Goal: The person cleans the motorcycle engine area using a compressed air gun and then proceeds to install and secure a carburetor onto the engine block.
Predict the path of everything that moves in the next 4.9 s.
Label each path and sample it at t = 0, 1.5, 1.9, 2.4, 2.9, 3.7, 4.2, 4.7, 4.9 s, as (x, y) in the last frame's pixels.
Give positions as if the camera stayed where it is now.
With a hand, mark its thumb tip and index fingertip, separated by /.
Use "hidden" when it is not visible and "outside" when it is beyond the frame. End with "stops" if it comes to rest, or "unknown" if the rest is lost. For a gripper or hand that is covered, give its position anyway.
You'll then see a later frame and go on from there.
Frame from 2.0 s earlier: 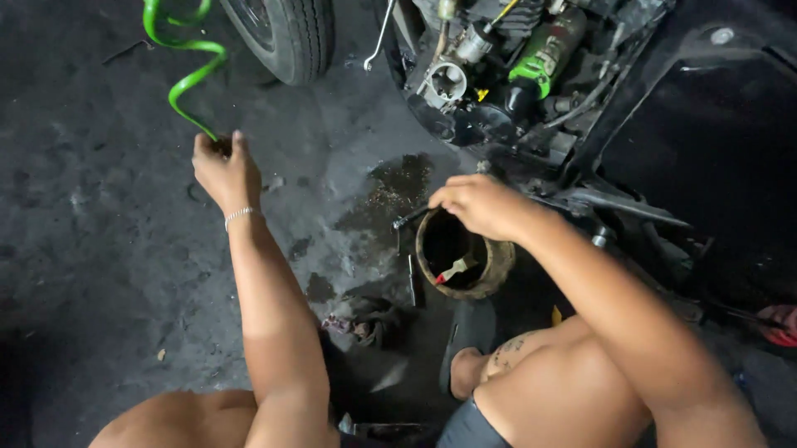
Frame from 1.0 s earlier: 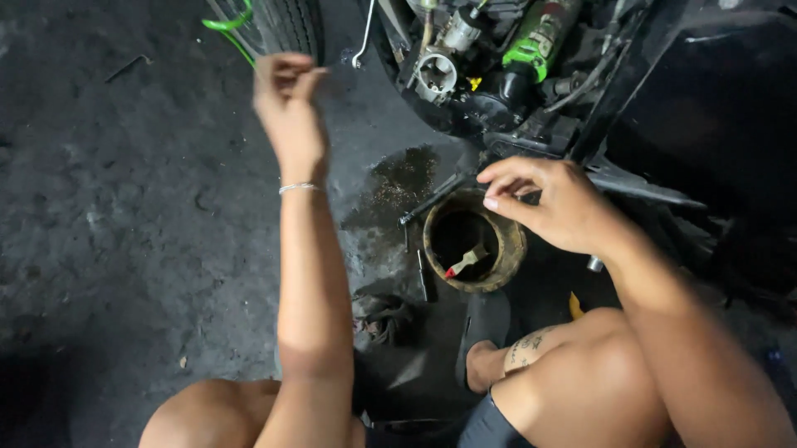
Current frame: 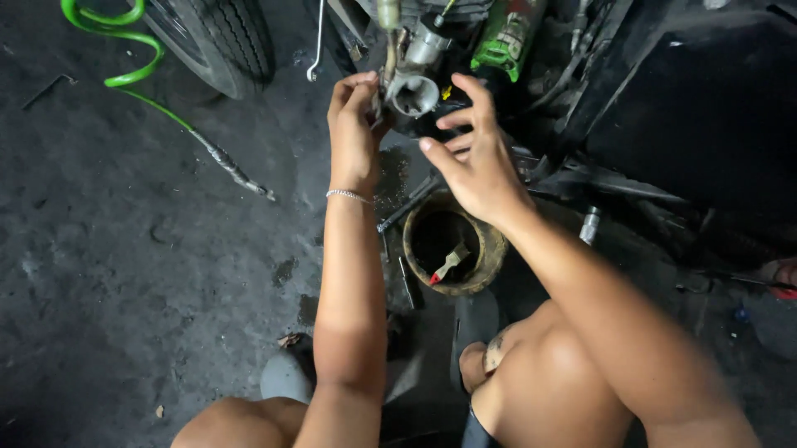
silver carburetor with fuel filter: (413, 87) (502, 120) (505, 110) (529, 82) (534, 79) (537, 76) (525, 90) (521, 85) (523, 79)
left hand: (371, 87)/(371, 82) (429, 61)/(434, 58) (465, 50)/(478, 33) (492, 23)/(508, 20) outside outside (444, 181)/(464, 141) (484, 123)/(481, 96) (490, 105)/(483, 69)
right hand: (426, 142)/(457, 78) (518, 149)/(516, 109) (505, 142)/(538, 75) (530, 107)/(537, 99) (525, 100)/(539, 97) (532, 92)/(542, 93) (522, 106)/(552, 110) (515, 86)/(542, 88) (532, 81)/(538, 90)

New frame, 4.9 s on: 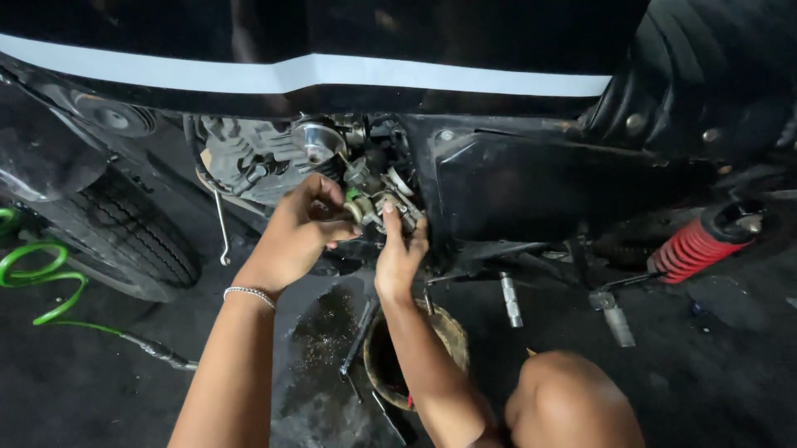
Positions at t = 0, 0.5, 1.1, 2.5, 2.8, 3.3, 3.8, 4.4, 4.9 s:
silver carburetor with fuel filter: (384, 204) (378, 188) (381, 177) (386, 169) (382, 171) (376, 190) (398, 215) (386, 200) (379, 212)
left hand: (358, 231)/(345, 210) (325, 196)/(342, 184) (347, 211)/(360, 192) (368, 181)/(369, 158) (349, 168)/(358, 158) (385, 184)/(338, 169) (389, 201)/(375, 205) (368, 163)/(354, 154) (363, 154)/(375, 183)
right hand: (390, 203)/(403, 206) (379, 200)/(414, 181) (394, 191)/(402, 183) (394, 189)/(382, 193) (384, 193)/(386, 190) (386, 211)/(388, 201) (407, 242)/(435, 228) (381, 223)/(399, 223) (374, 235)/(392, 239)

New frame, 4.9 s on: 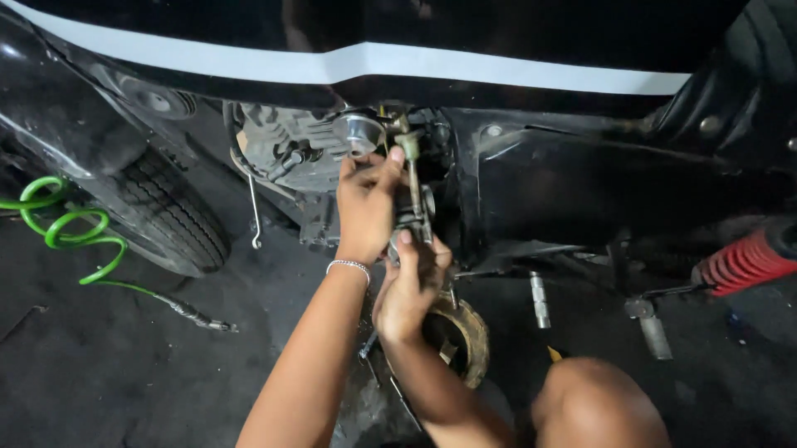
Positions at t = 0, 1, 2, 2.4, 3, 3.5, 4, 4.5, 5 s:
silver carburetor with fuel filter: (411, 209) (419, 133) (427, 117) (429, 117) (425, 125) (425, 135) (425, 129) stops
left hand: (400, 149)/(408, 179) (413, 151)/(414, 158) (439, 127)/(422, 117) (434, 138)/(426, 127) (374, 140)/(373, 139) (368, 126)/(376, 156) (373, 141)/(377, 153) (387, 158)/(378, 154) (393, 166)/(382, 159)
right hand: (405, 233)/(422, 237) (423, 147)/(431, 158) (423, 143)/(434, 163) (436, 135)/(446, 158) (442, 130)/(439, 149) (428, 138)/(433, 146) (426, 142)/(435, 148) (423, 140)/(444, 144) (423, 137)/(448, 136)

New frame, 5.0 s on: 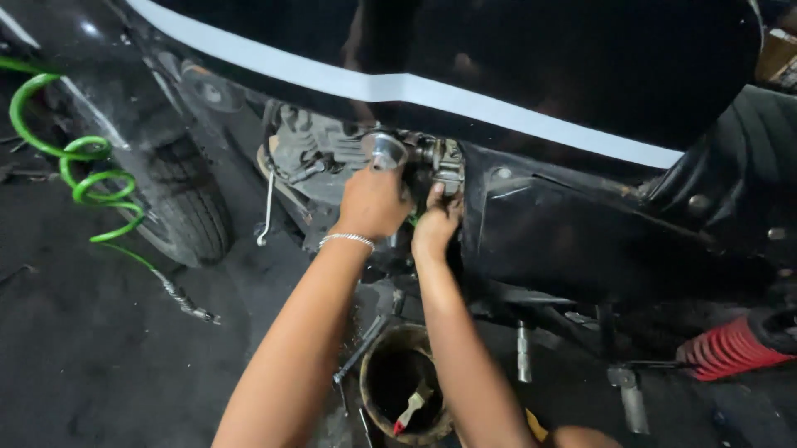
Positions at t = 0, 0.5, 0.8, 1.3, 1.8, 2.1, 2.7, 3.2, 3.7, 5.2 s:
silver carburetor with fuel filter: (446, 164) (459, 150) (458, 151) (445, 148) (437, 149) (447, 147) (450, 154) (451, 154) (451, 154) (451, 162)
left hand: (406, 192)/(397, 184) (418, 193)/(404, 184) (417, 205)/(423, 151) (398, 210)/(411, 146) (421, 202)/(413, 136) (396, 206)/(409, 152) (396, 207)/(425, 150) (401, 212)/(431, 152) (416, 203)/(431, 153) (413, 185)/(406, 195)
right hand: (437, 173)/(461, 178) (452, 167)/(460, 165) (447, 159)/(465, 159) (438, 163)/(455, 167) (430, 169)/(456, 167) (446, 149)/(446, 162) (454, 158)/(457, 165) (450, 160)/(461, 163) (448, 163)/(460, 164) (440, 170)/(469, 171)

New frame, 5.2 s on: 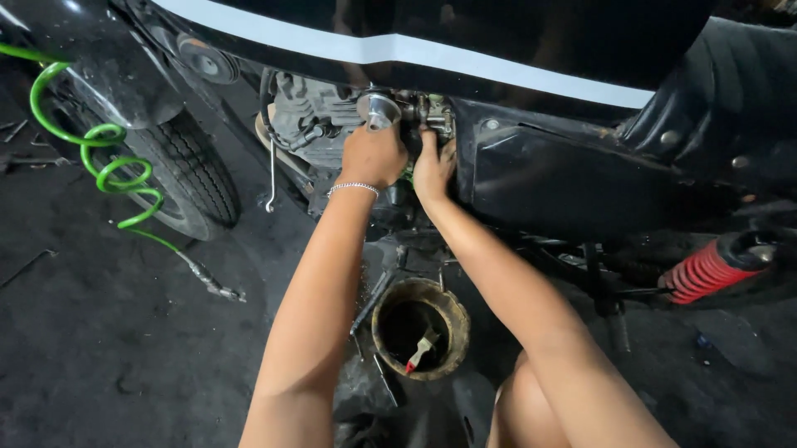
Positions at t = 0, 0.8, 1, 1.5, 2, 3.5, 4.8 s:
left hand: (399, 142)/(393, 152) (395, 114)/(392, 130) (394, 120)/(388, 138) (388, 126)/(388, 142) (385, 127)/(386, 140) (384, 140)/(386, 138) unknown
right hand: (425, 126)/(455, 124) (436, 113)/(460, 116) (432, 112)/(457, 115) (438, 112)/(458, 113) (435, 115)/(452, 115) (421, 132)/(462, 125) (400, 397)/(407, 387)

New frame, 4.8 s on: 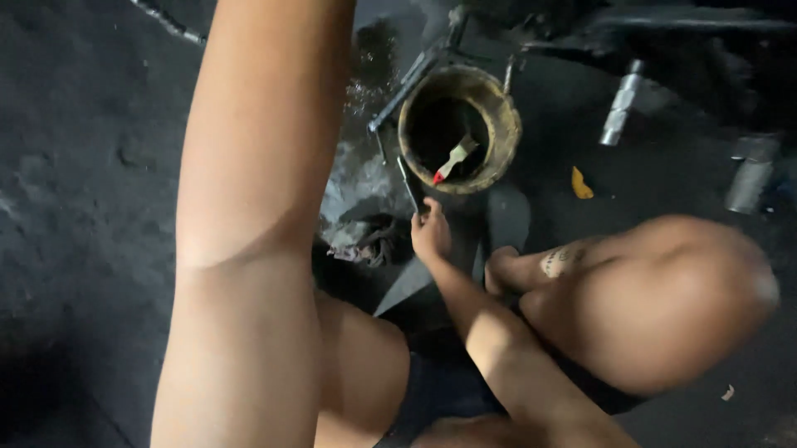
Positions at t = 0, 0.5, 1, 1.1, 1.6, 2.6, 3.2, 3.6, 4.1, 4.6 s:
black-handled screwdriver: (412, 189) (408, 177) (389, 208) (414, 156) outside outside outside outside outside outside
right hand: (417, 212)/(425, 203) (407, 192)/(419, 195) (392, 219)/(389, 207) (416, 193)/(399, 187) outside outside outside outside outside outside

